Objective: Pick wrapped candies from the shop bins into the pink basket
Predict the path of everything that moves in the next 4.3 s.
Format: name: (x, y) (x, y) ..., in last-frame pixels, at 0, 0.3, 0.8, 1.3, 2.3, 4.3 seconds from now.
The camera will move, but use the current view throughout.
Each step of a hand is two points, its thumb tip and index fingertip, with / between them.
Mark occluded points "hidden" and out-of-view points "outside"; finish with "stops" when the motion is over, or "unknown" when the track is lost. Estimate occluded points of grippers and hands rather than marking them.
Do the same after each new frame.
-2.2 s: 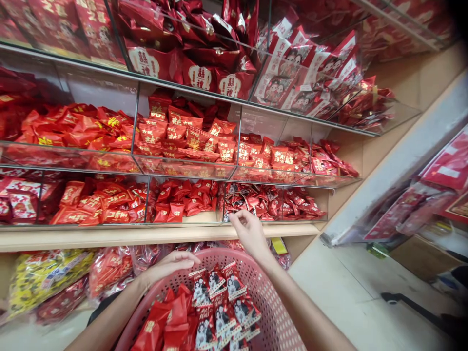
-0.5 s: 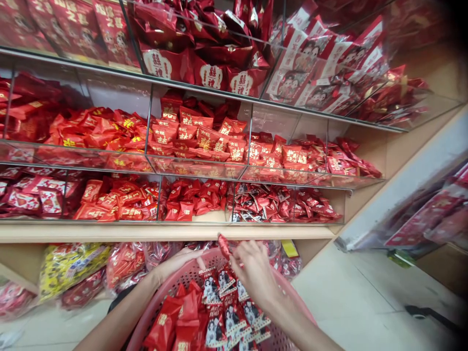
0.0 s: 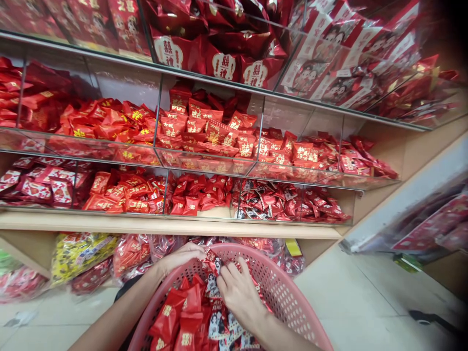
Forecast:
red candy packet with wedding couple print: (213, 261) (219, 262) (219, 266) (240, 259) (242, 274) (242, 274)
right hand: (222, 280)/(221, 286) (222, 275)/(225, 253) (222, 269)/(227, 279) (246, 263)/(247, 272) (242, 279)/(244, 291) (241, 198)/(244, 201)

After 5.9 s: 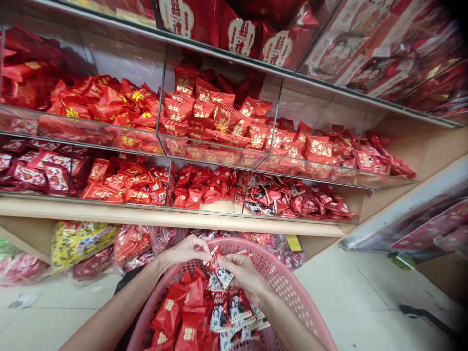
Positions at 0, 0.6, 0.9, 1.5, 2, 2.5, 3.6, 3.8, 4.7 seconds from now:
red candy packet with wedding couple print: (219, 265) (224, 256) (224, 260) (224, 268) stops
red candy packet with wedding couple print: hidden hidden hidden hidden hidden (265, 198) (206, 273) (210, 271) (212, 272)
left hand: (211, 259)/(209, 261) (211, 244)/(215, 249) (210, 242)/(215, 250) (209, 242)/(214, 250) (212, 242)/(215, 251) (212, 242)/(215, 251) (212, 250)/(208, 258) (212, 247)/(211, 257) (211, 241)/(217, 250)
right hand: (220, 257)/(220, 267) (228, 248)/(228, 249) unknown

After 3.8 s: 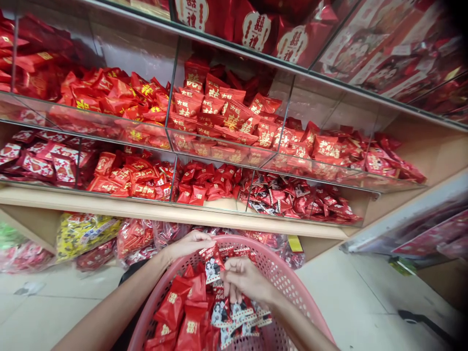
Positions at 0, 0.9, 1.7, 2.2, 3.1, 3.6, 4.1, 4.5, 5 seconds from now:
pink perforated plastic basket: (230, 304) (230, 309) (230, 305) (232, 296) (233, 287) (232, 299) (232, 306) stops
red candy packet with wedding couple print: hidden hidden hidden hidden (274, 204) (222, 260) (224, 255) (285, 298) (275, 284)
left hand: (215, 244)/(213, 254) (214, 238)/(219, 247) (214, 236)/(220, 246) (214, 237)/(220, 247) (210, 236)/(219, 244) (214, 241)/(216, 248) (216, 235)/(218, 245) (213, 232)/(216, 247) (213, 233)/(215, 248)
right hand: (219, 275)/(225, 282) (230, 323)/(239, 332) (225, 316)/(231, 334) (265, 200)/(266, 207) (291, 205)/(289, 209) (218, 236)/(223, 243) (221, 253)/(227, 254) (287, 290)/(290, 303) (278, 285)/(278, 288)

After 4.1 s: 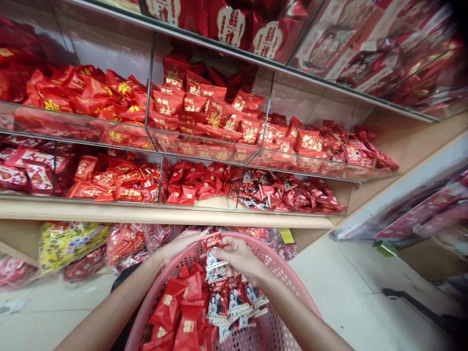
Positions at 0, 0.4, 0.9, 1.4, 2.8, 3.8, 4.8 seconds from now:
red candy packet with wedding couple print: (214, 253) (274, 289) (266, 277) (258, 268) (258, 268) hidden hidden
red candy packet with wedding couple print: hidden hidden hidden hidden (260, 183) (271, 282) (263, 276)
right hand: (212, 251)/(219, 252) (277, 281)/(281, 293) (270, 277)/(270, 280) (260, 271)/(261, 266) (264, 180)/(268, 186) (282, 291)/(284, 305) (269, 275)/(272, 285)

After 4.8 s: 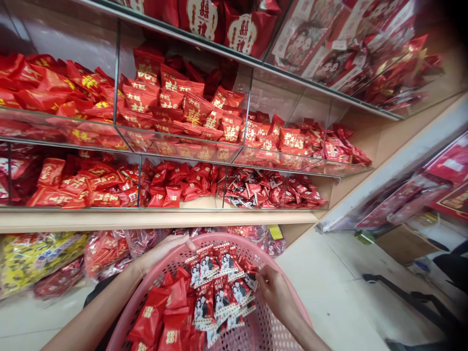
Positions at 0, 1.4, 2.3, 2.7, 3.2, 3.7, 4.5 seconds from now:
red candy packet with wedding couple print: hidden (245, 193) (198, 247) (198, 251) (201, 242) (244, 221) (253, 261)
left hand: (189, 237)/(195, 250) (190, 236)/(196, 250) (190, 242)/(196, 241) (190, 245)/(194, 250) (192, 253)/(188, 255) (191, 248)/(194, 253) (190, 244)/(195, 252)
right hand: (257, 274)/(259, 283) (241, 187)/(247, 193) (212, 247)/(209, 236) (205, 248)/(211, 258) (210, 236)/(216, 246) (257, 220)/(256, 222) (254, 267)/(256, 255)

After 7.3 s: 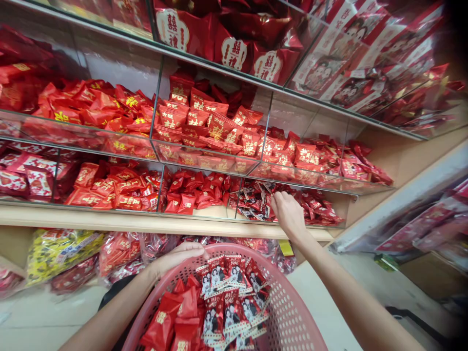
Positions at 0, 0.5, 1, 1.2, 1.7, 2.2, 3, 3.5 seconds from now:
pink perforated plastic basket: (222, 310) (221, 319) (221, 323) (222, 322) (222, 322) (221, 321) (222, 317) (226, 315)
red candy packet with wedding couple print: (272, 203) (224, 248) (216, 256) (216, 256) (218, 249) (210, 276) (203, 281) (203, 281)
left hand: (204, 252)/(208, 259) (203, 248)/(210, 259) (205, 259)/(203, 266) (206, 259)/(203, 266) (205, 252)/(209, 256) (200, 237)/(210, 246) stops
right hand: (273, 198)/(274, 202) (237, 243)/(241, 252) (224, 244)/(229, 251) (224, 244)/(231, 251) (228, 241)/(231, 245) (208, 258)/(211, 266) (244, 218)/(244, 227) (262, 208)/(262, 211)

